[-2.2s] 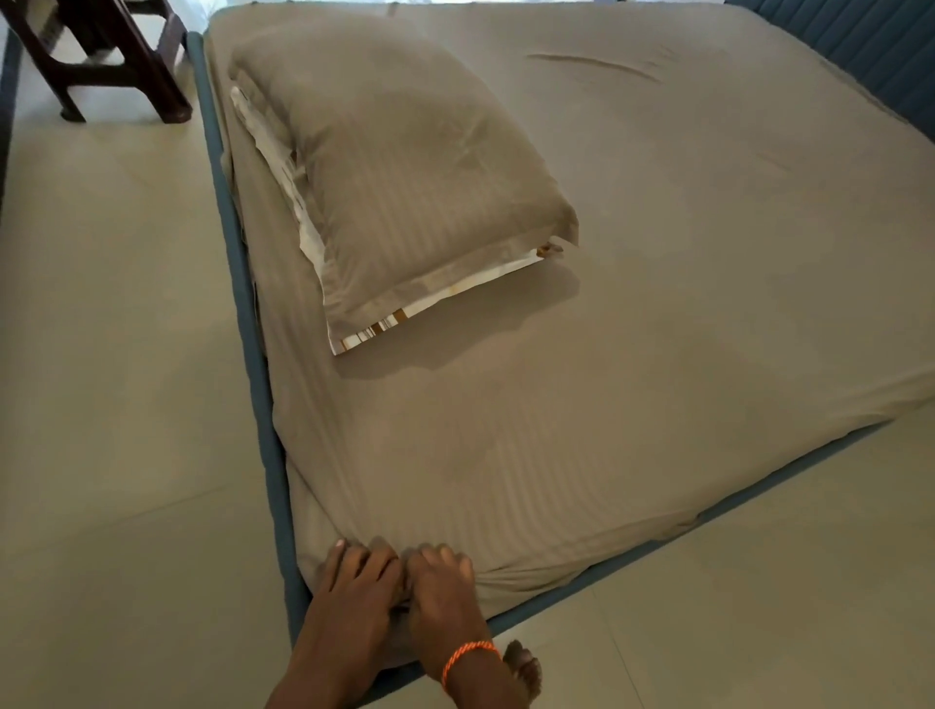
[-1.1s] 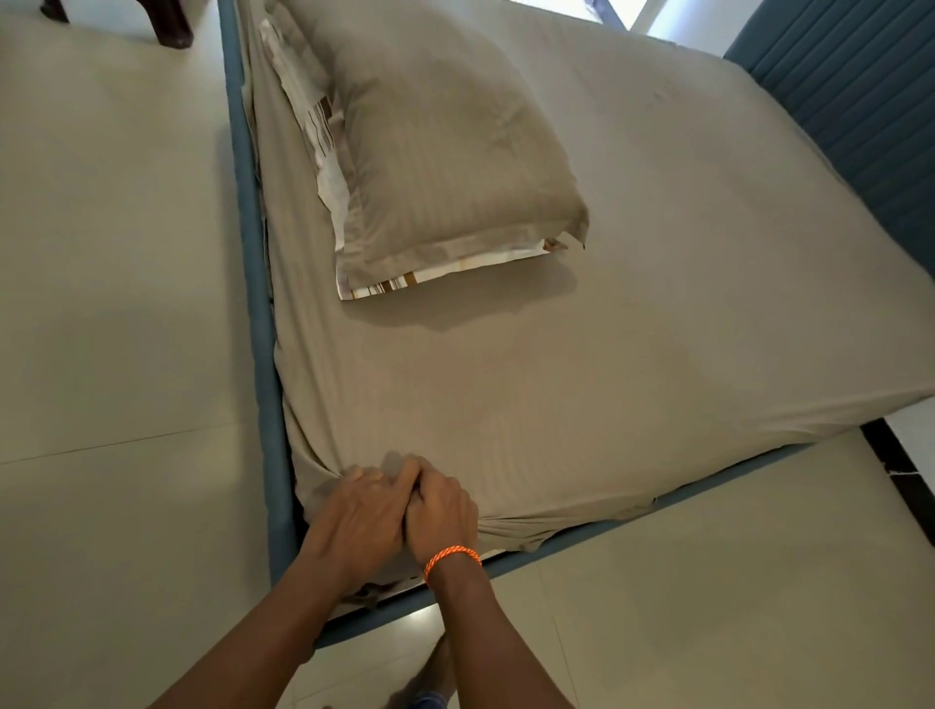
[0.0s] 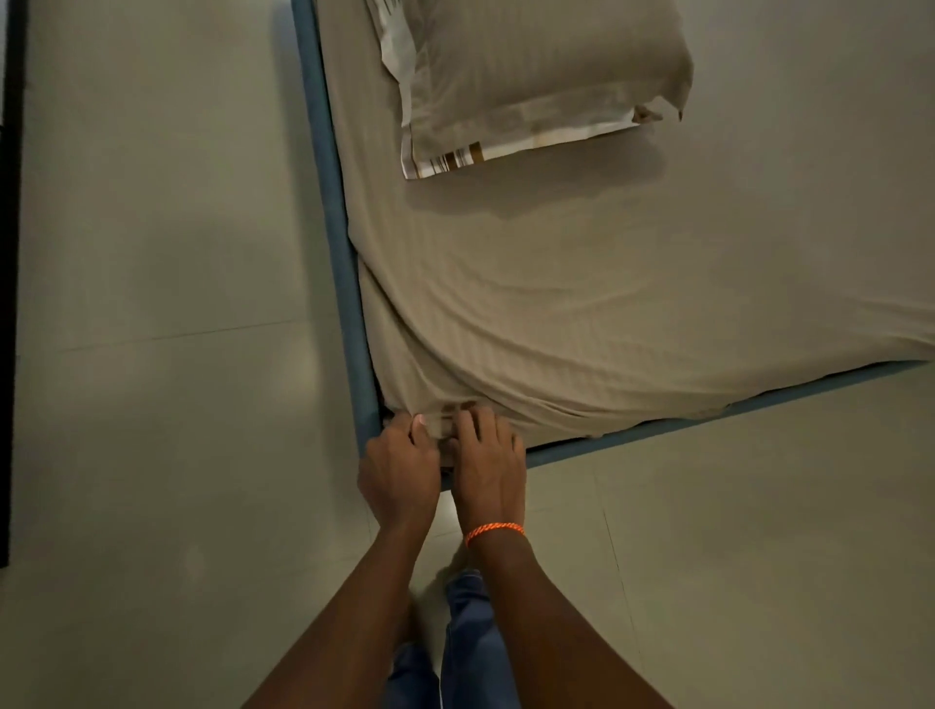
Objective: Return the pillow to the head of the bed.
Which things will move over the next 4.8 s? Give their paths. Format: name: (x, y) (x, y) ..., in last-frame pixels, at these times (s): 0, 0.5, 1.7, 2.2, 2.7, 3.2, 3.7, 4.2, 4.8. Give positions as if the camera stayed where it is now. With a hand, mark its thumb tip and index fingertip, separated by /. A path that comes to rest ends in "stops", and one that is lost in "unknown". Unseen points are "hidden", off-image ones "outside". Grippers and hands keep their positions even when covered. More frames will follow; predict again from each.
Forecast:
plain beige pillow: (526, 37) (526, 37) (526, 37) (526, 37) (526, 37) outside outside outside outside
beige bed sheet: (701, 161) (688, 180) hidden (699, 201) (703, 105) stops
left hand: (410, 418)/(413, 443) (406, 446)/(412, 458) unknown
right hand: (462, 448)/(458, 428) (436, 493)/(424, 472) unknown

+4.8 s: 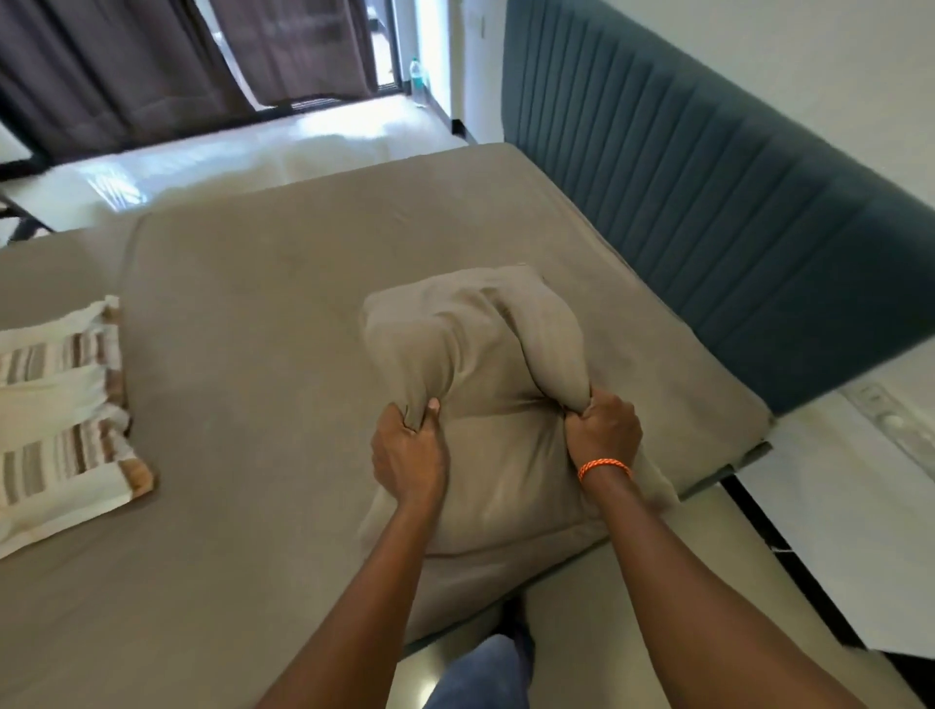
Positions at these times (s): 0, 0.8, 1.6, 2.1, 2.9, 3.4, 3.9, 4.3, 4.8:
plain beige pillow: (494, 395) (662, 321) (657, 359) stops
cream and brown patterned pillow: (44, 409) (44, 409) (44, 409) (44, 409) (44, 409) (44, 409) (44, 409) (23, 429) outside
left hand: (428, 397)/(418, 426) (657, 315)/(639, 335) (577, 369)/(589, 366) (353, 616)/(378, 592) outside outside outside outside outside
right hand: (573, 416)/(578, 406) (746, 320)/(759, 293) (612, 364)/(607, 371) (433, 544)/(429, 558) outside (39, 567)/(20, 579) (25, 480)/(29, 473) (17, 442)/(90, 405) outside/(16, 412)

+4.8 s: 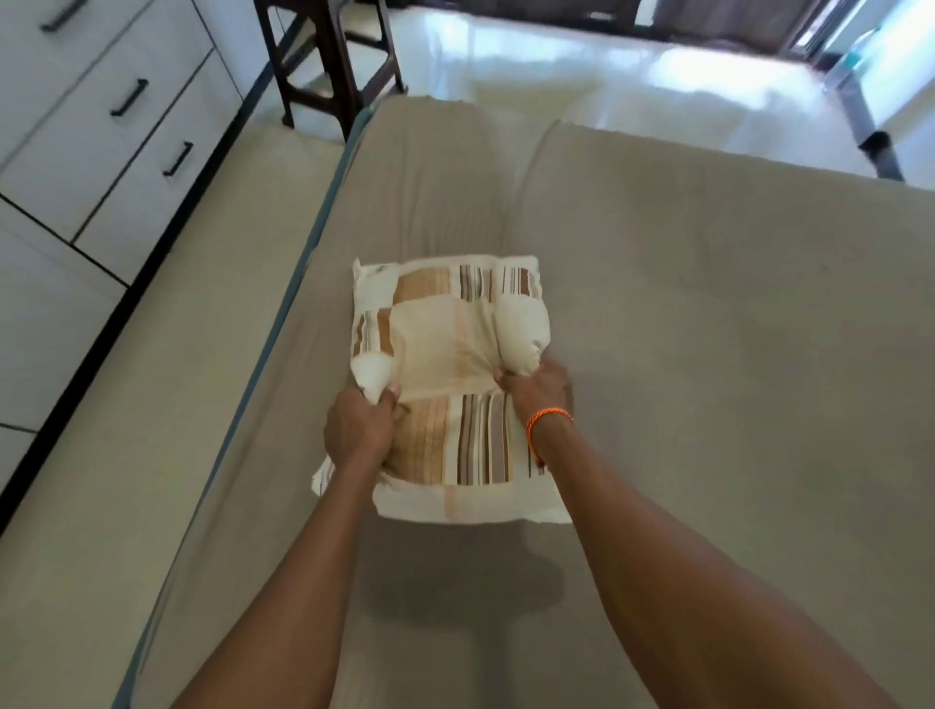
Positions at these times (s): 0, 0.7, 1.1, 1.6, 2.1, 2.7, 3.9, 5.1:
cream and brown patterned pillow: (450, 373) (861, 613) outside outside outside outside outside outside
left hand: (396, 384)/(374, 398) outside unknown
right hand: (495, 372)/(513, 374) outside unknown

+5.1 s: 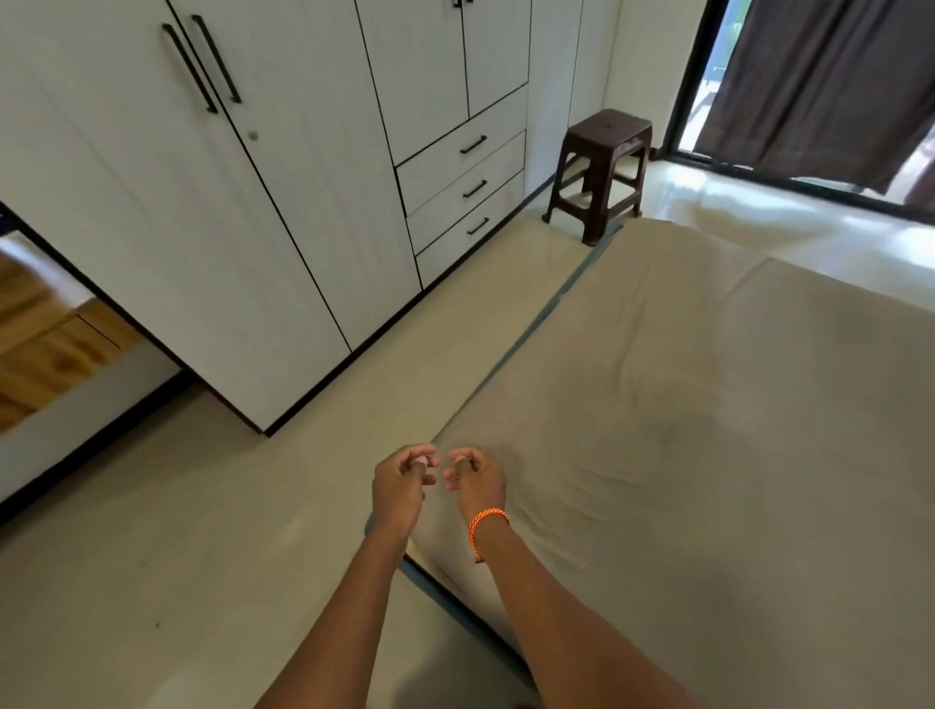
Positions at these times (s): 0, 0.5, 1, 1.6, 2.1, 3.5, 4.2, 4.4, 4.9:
beige bed sheet: (774, 468) (774, 468) (774, 468) (774, 468) (774, 468) (678, 259) (676, 267) (673, 268) (676, 283)
left hand: (418, 464)/(436, 453) (255, 351)/(268, 345) (300, 274)/(311, 270) (467, 155)/(476, 154) (550, 129)/(555, 131) (613, 227)/(618, 229) (606, 223)/(611, 227) (610, 227)/(617, 232) (602, 225)/(605, 230)
right hand: (465, 468)/(447, 463) (304, 363)/(288, 356) (332, 283)/(323, 276) (497, 166)/(491, 158) (555, 164)/(553, 156) (608, 236)/(609, 233) (604, 235)/(604, 234) (597, 243)/(607, 243) (590, 246)/(595, 242)

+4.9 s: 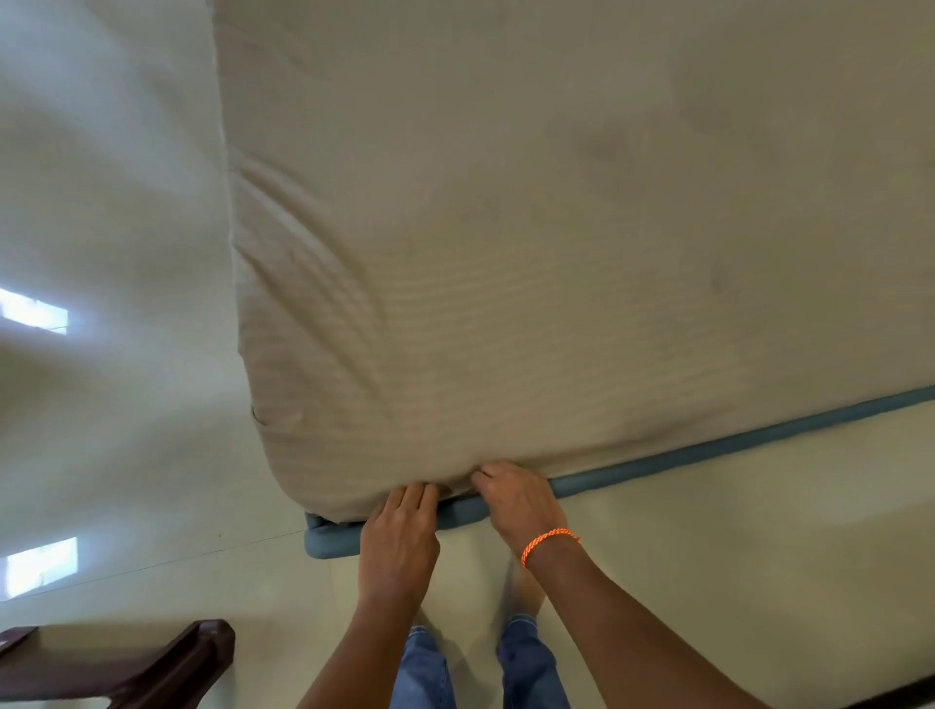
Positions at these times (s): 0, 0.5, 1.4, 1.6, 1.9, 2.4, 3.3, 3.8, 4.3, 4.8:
beige bed sheet: (614, 190) (615, 234) (786, 183) (800, 166) (828, 154) (864, 136) outside outside outside outside
left hand: (410, 543)/(431, 515) (433, 519)/(438, 524) (693, 459)/(710, 437) (710, 472)/(719, 446) (801, 415)/(794, 401) outside outside outside outside outside
right hand: (503, 506)/(488, 502) (509, 490)/(503, 495) (778, 431)/(746, 432) (773, 434)/(755, 432) (840, 400)/(834, 417) outside outside outside outside outside

